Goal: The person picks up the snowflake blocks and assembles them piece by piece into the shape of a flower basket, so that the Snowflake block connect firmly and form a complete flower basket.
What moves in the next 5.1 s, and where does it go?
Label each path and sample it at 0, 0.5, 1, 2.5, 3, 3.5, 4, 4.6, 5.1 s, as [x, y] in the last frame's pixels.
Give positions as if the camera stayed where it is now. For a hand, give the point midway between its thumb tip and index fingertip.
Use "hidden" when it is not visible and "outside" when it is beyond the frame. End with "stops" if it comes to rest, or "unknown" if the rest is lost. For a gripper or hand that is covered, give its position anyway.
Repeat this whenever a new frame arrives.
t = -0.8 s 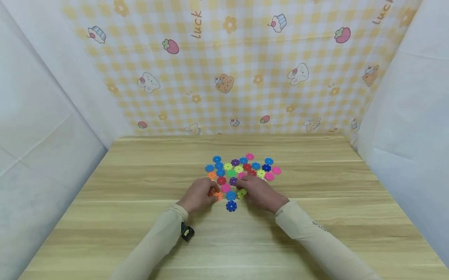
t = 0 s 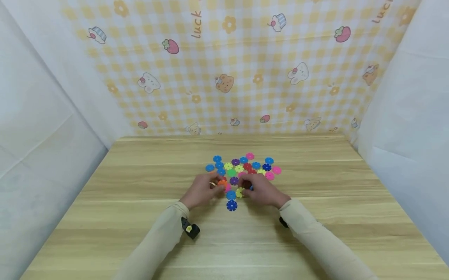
yellow snowflake block: [240, 192] [235, 180] [235, 183] [228, 178] [231, 179] [230, 180] stops
light blue snowflake block: [231, 195] [231, 195] [231, 195] [231, 195] [230, 193] [236, 189] [240, 179] stops
right hand: [237, 192] [235, 178] [234, 181] [226, 195] [225, 196] [233, 191] [240, 178] [237, 180] [236, 181]

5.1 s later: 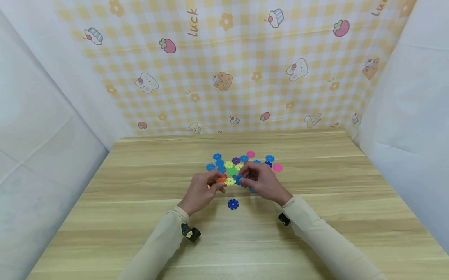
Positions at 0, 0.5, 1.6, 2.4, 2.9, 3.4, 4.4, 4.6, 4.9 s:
orange snowflake block: [222, 180] [220, 180] [211, 183] [212, 181] [213, 182] [213, 183] [215, 186] stops
yellow snowflake block: [230, 181] [228, 180] [218, 180] [218, 178] [219, 179] [219, 179] hidden hidden hidden
light blue snowflake block: [239, 180] [235, 179] [227, 178] [226, 177] [227, 177] [227, 179] [229, 177] [229, 177] [226, 182]
dark blue snowflake block: [233, 204] [233, 204] [232, 203] [235, 198] [236, 180] stops
left hand: [224, 184] [223, 183] [225, 179] [224, 177] [225, 178] [225, 179] [230, 176] [229, 175] [233, 180]
right hand: [237, 180] [233, 179] [227, 207] [231, 198] [235, 178] stops

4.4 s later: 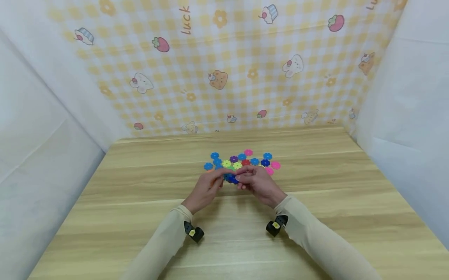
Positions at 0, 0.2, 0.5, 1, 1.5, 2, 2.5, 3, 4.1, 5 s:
light blue snowflake block: [227, 177] [227, 177] [224, 181] [221, 182] [221, 183] [221, 184] [221, 187] [221, 187] [215, 181] [215, 181]
dark blue snowflake block: [232, 179] [232, 179] [233, 180] [230, 181] [229, 183] [229, 183] [230, 187] [229, 185] [222, 178] [221, 178]
light blue snowflake block: hidden hidden hidden [251, 187] [251, 185] [252, 187] [245, 186] [238, 184] [231, 177] [230, 177]
left hand: [228, 175] [226, 174] [230, 179] [229, 183] [229, 185] [230, 186] [232, 189] [232, 187] [226, 177] [227, 176]
right hand: [233, 177] [232, 175] [232, 177] [242, 182] [247, 188] [247, 189] [244, 189] [237, 186] [233, 182] [240, 186]

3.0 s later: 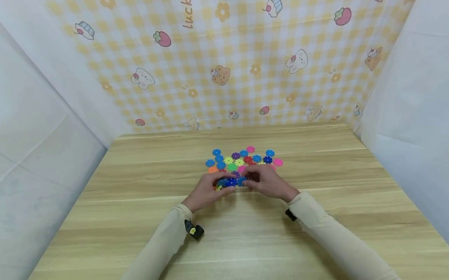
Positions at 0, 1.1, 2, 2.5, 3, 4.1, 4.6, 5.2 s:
light blue snowflake block: [223, 184] [217, 178] [217, 178] [216, 179] [216, 179] [219, 177] [210, 175] [213, 176]
dark blue snowflake block: [232, 182] [224, 175] [224, 175] [223, 176] [223, 176] [225, 174] [217, 171] [218, 173]
light blue snowflake block: [240, 181] [233, 175] [232, 174] [231, 175] [231, 175] [233, 173] [225, 169] [223, 171]
purple snowflake block: hidden hidden [244, 181] [242, 180] [240, 177] [241, 177] [234, 174] [235, 175]
left hand: [234, 184] [228, 174] stops
right hand: [239, 184] [235, 179] [242, 183] [241, 180] [239, 175] [238, 175] [240, 174] [245, 181]

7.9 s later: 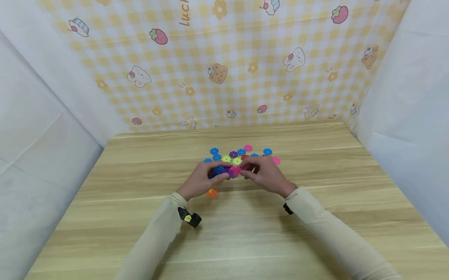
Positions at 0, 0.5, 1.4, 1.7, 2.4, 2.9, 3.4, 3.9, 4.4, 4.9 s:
orange snowflake block: [212, 193] [211, 199] [213, 202] [214, 204] [213, 204] [214, 204] [208, 197] [207, 195] [206, 195] [201, 199]
yellow snowflake block: hidden hidden [261, 183] [254, 179] [245, 172] [243, 170] [239, 169] [239, 171] [238, 170] [240, 179]
right hand: [237, 174] [255, 184] [257, 184] [252, 180] [243, 173] [241, 174] [240, 173] [258, 175] [256, 180] [252, 183]

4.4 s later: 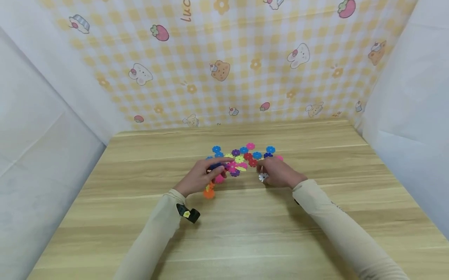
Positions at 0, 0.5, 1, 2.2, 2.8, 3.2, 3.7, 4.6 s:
orange snowflake block: [208, 194] [203, 198] [203, 194] [208, 191] [208, 192] [197, 180] [196, 174] [196, 178]
yellow snowflake block: [208, 187] [203, 190] [203, 188] hidden [206, 185] [202, 175] [198, 165] [197, 169]
light blue snowflake block: [215, 166] [217, 168] [216, 167] [216, 168] [209, 164] [215, 154] stops
pink snowflake block: [232, 166] [234, 173] [233, 172] [234, 171] [228, 166] [229, 163] [229, 157] [228, 158]
yellow snowflake block: [241, 169] [242, 178] [241, 177] [241, 176] [235, 171] [234, 168] [234, 163] [234, 163]
white snowflake block: [263, 177] [259, 179] [250, 178] [247, 182] [241, 178] [240, 174] [240, 170] [240, 169]
left hand: [226, 165] [228, 168] [227, 169] [232, 170] [226, 163] [212, 152] [193, 172] [193, 176]
right hand: [259, 178] [255, 182] [247, 179] [244, 183] [239, 178] [239, 174] [239, 169] [238, 168]

